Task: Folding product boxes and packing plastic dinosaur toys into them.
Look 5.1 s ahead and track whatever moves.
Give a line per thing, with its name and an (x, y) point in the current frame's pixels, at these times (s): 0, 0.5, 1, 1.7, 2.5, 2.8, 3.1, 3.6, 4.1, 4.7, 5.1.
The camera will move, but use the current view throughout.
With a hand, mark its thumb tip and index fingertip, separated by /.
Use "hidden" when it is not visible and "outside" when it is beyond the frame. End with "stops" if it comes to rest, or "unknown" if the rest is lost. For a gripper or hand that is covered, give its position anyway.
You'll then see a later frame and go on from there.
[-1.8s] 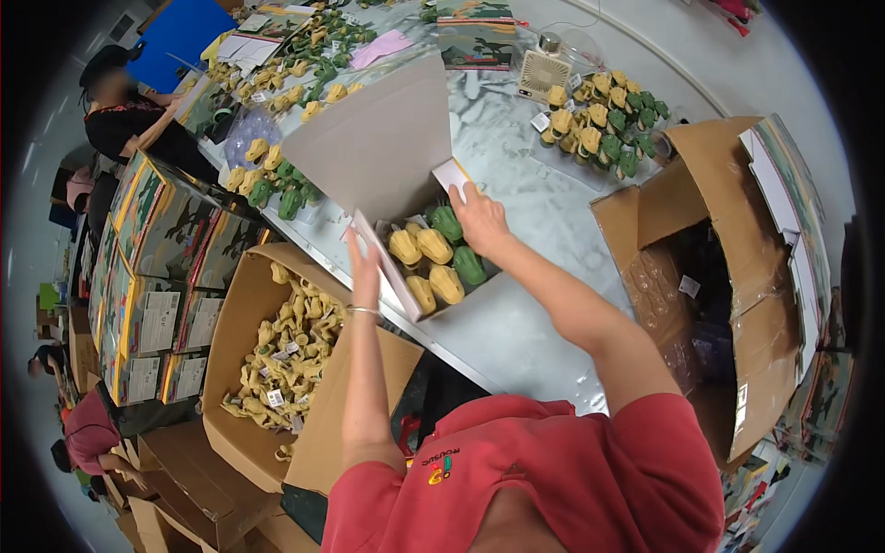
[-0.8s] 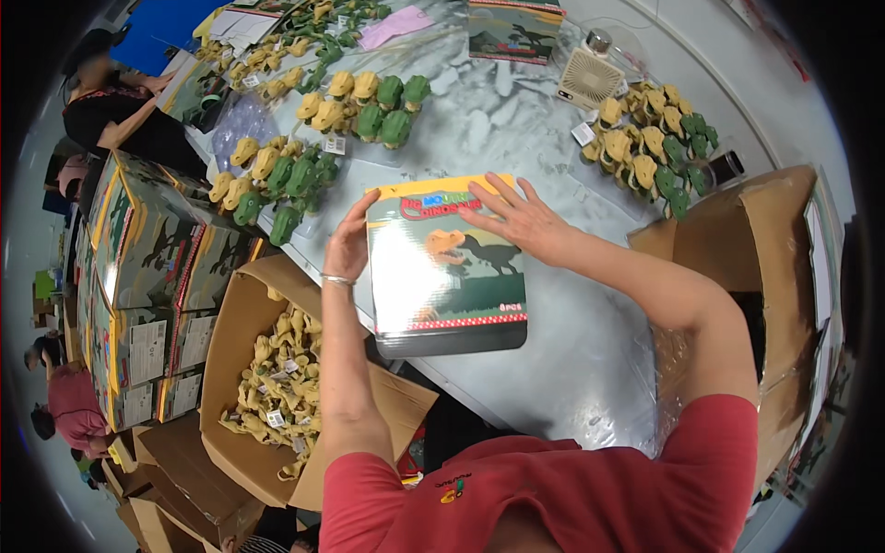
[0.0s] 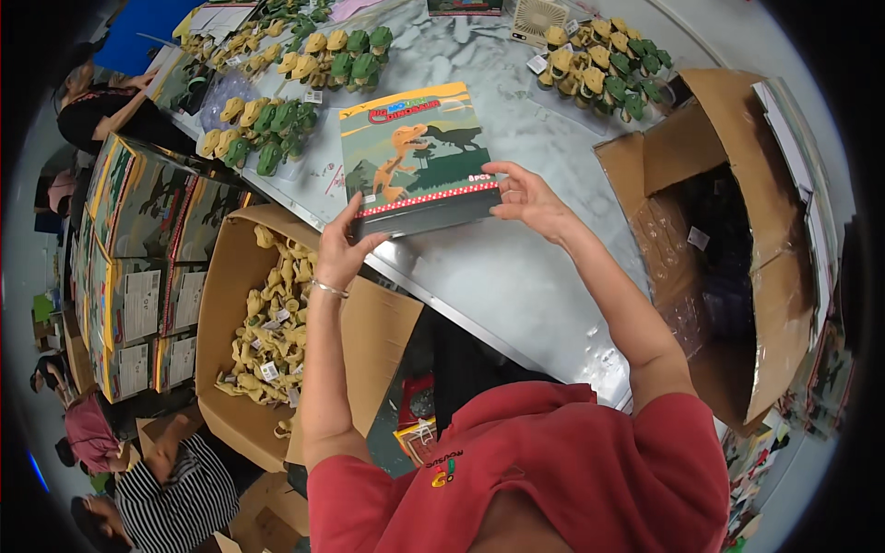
dinosaur-print product box: (418, 160) (408, 150) (407, 123) (421, 128) (420, 126) (425, 137) (440, 153) (427, 145) (432, 143) (456, 155) (459, 151)
left hand: (384, 234)/(361, 194) (372, 212)/(354, 184) (380, 192)/(360, 161) (385, 196)/(368, 165) (426, 192)/(428, 158) (405, 173)/(410, 157) (428, 185)/(435, 163) (401, 165)/(412, 143) (406, 155)/(408, 134) (443, 180)/(441, 162) (441, 201)/(449, 174)
right hand: (495, 210)/(484, 168) (476, 197)/(468, 169) (476, 163)/(472, 133) (491, 164)/(488, 139) (494, 180)/(495, 179) (505, 232)/(507, 212) (622, 392)/(621, 388) (638, 422)/(631, 422) (624, 437)/(622, 437) (595, 374)/(602, 361) (468, 213)/(518, 183)

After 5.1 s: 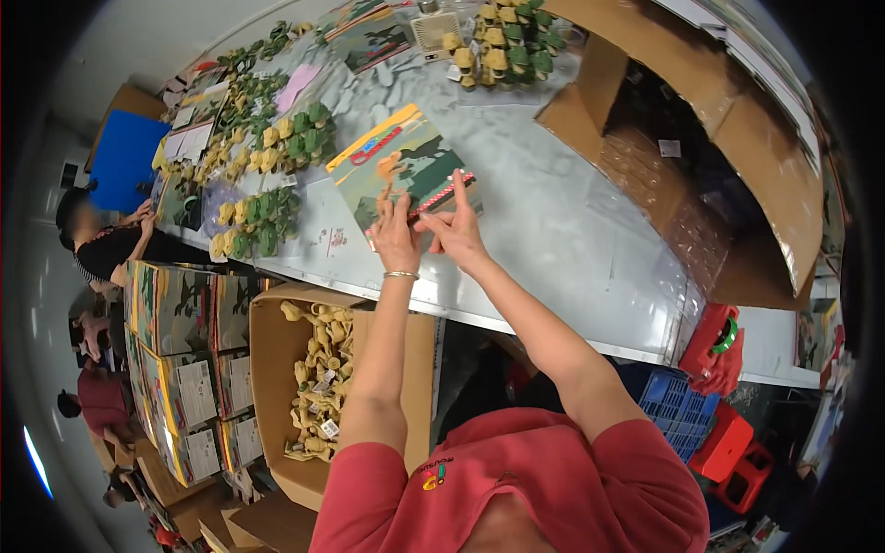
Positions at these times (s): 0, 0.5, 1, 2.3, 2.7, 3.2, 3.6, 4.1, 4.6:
dinosaur-print product box: (404, 173) (397, 168) (395, 169) (398, 167) (402, 169) (422, 184) (423, 189) (394, 188) (396, 166)
left hand: (412, 220)/(406, 195) (423, 222)/(422, 200) (425, 221)/(424, 196) (418, 226)/(425, 204) (431, 217)/(423, 203) (415, 220)/(407, 187) (411, 222)/(394, 189) (346, 238)/(317, 250) (382, 235)/(373, 226)
right hand: (428, 217)/(463, 176) (433, 222)/(467, 183) (431, 207)/(458, 164) (435, 220)/(447, 223) (438, 232)/(449, 231) (595, 364)/(608, 363) (685, 354)/(702, 366) (676, 343)/(677, 340) (461, 179)/(466, 174)

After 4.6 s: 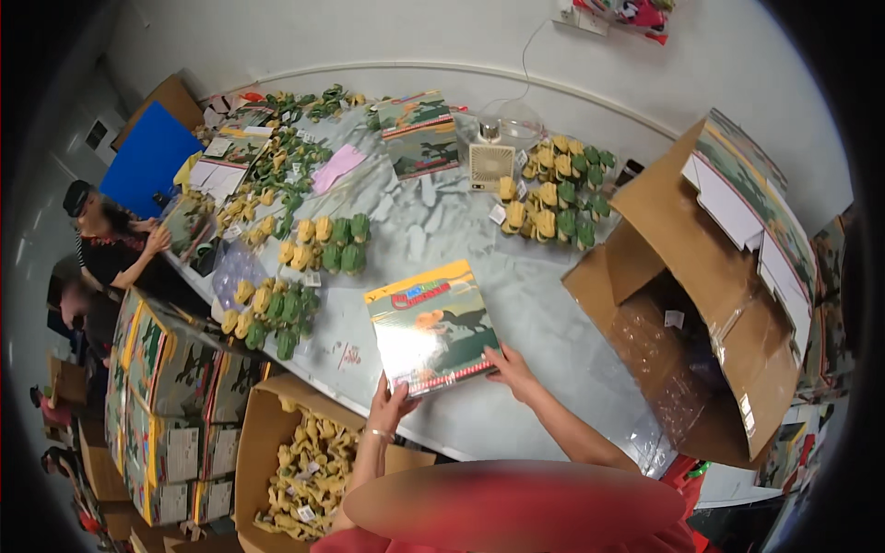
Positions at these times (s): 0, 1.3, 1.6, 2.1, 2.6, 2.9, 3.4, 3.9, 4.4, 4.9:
dinosaur-print product box: (433, 329) (432, 74) (410, 84) stops
dinosaur-print product box: hidden hidden (757, 223) (757, 223) (755, 217) (759, 221) (815, 130) (799, 158) (564, 396) (523, 385)
left hand: (403, 382)/(393, 365) (390, 95)/(389, 101) (445, 210)/(449, 203) (466, 355)/(468, 340) (436, 454)/(435, 435) (379, 467)/(375, 452) (451, 402)/(447, 379) unknown
right hand: (486, 348)/(489, 335) (437, 129)/(445, 127) (647, 201)/(656, 183) (738, 273)/(748, 265) (724, 229)/(729, 203) (730, 231)/(728, 230) unknown

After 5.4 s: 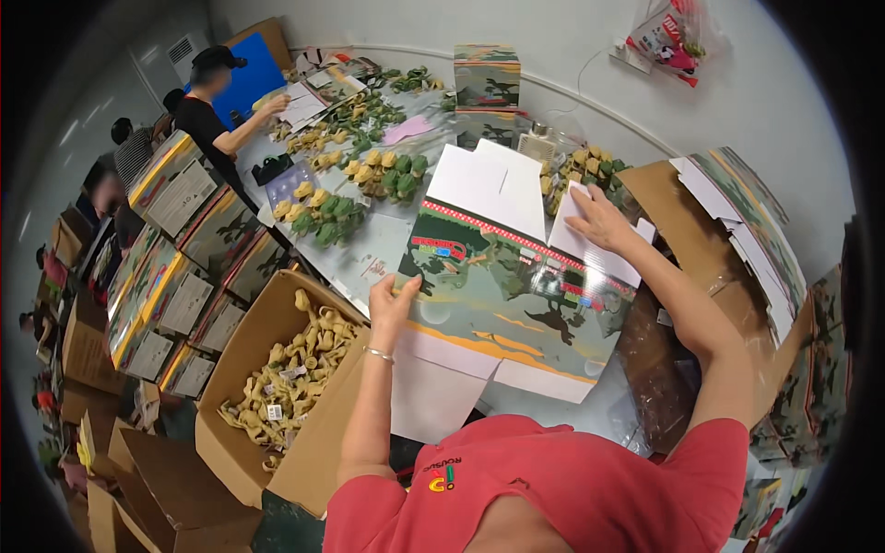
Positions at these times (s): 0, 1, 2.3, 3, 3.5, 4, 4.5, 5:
dinosaur-print product box: (509, 293) (499, 290) (490, 333) (494, 341) (515, 335) (511, 344) (523, 343) (521, 353)
left hand: (416, 280)/(411, 286) (400, 255)/(424, 249) (462, 327)/(465, 305) (471, 344)/(477, 328) (524, 397)/(521, 346) (503, 392)/(517, 362) (532, 386)/(535, 352) (555, 371)/(548, 353)
right hand: (570, 219)/(576, 184) (484, 215)/(489, 204) (535, 253)/(535, 253) (514, 274)/(516, 244) (512, 316)/(493, 279) (517, 340)/(493, 286) (545, 326)/(510, 272) (547, 326)/(520, 271)

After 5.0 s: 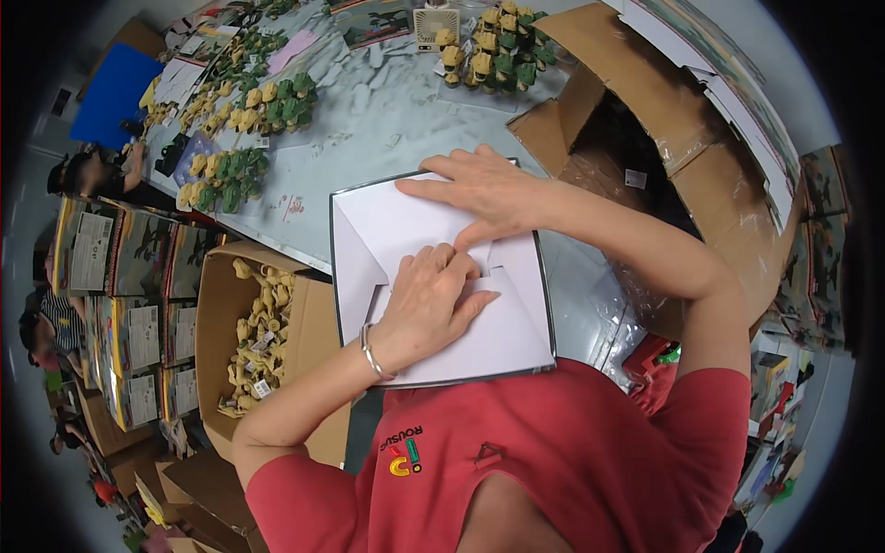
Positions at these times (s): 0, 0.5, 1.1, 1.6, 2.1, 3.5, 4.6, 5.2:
dinosaur-print product box: (442, 276) (427, 268) (373, 159) (378, 187) (377, 155) (290, 205) (304, 177) (304, 177)
tray of yellow and green toy dinosaurs: (489, 62) (489, 62) (489, 62) (489, 62) (489, 62) (492, 68) (461, 173) (460, 164)
left hand: (484, 298)/(470, 275) (340, 235)/(360, 234) (329, 232)/(339, 225) (426, 266)/(366, 233) (310, 173)/(310, 179) (241, 220)/(231, 214) (287, 204)/(287, 201) (397, 191)/(413, 192)
right hand: (467, 236)/(408, 178) (525, 158)/(514, 164) (476, 217)/(471, 215) (461, 161)/(428, 151) (366, 214)/(356, 206) (478, 109)/(474, 105) (471, 245)/(468, 236) (514, 129)/(491, 146)

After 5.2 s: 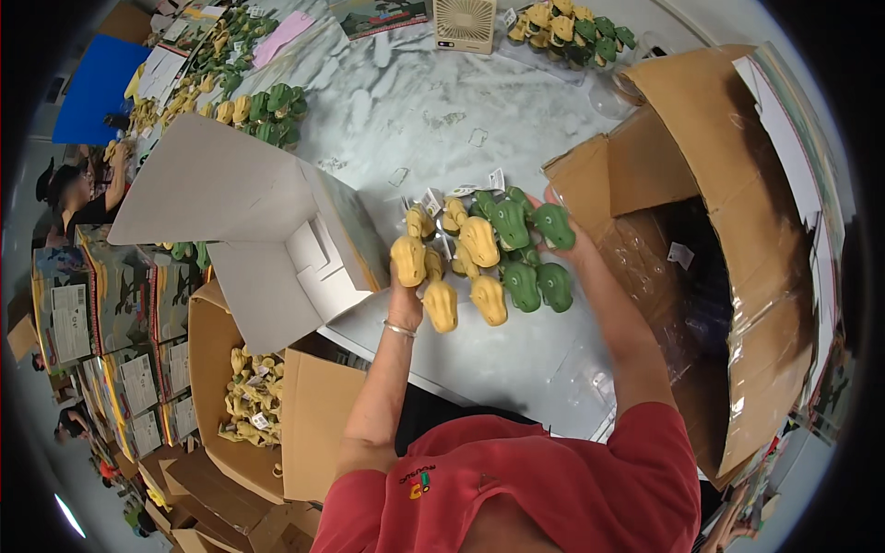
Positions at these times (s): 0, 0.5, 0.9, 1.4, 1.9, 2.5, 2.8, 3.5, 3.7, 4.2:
tray of yellow and green toy dinosaurs: (480, 254) (487, 270) (494, 299) (466, 384) (266, 283) (306, 265) (328, 256) (349, 227) (333, 239) (360, 237)
left hand: (397, 254)/(418, 247) (425, 239)/(429, 243) (438, 263)/(467, 274) (352, 320)/(395, 325) (168, 262)/(202, 251) (218, 234)/(254, 227) (272, 223)/(299, 226) (308, 313)/(274, 259) (322, 293)/(301, 247) (302, 280)/(278, 238)
right hand: (552, 184)/(519, 194) (518, 211)/(500, 220) (527, 256)/(515, 241) (529, 329)/(498, 321) (257, 202)/(242, 186) (302, 203)/(308, 168) (334, 192)/(330, 203) (383, 144)/(380, 160) (346, 167)/(361, 136) (332, 263)/(327, 212)

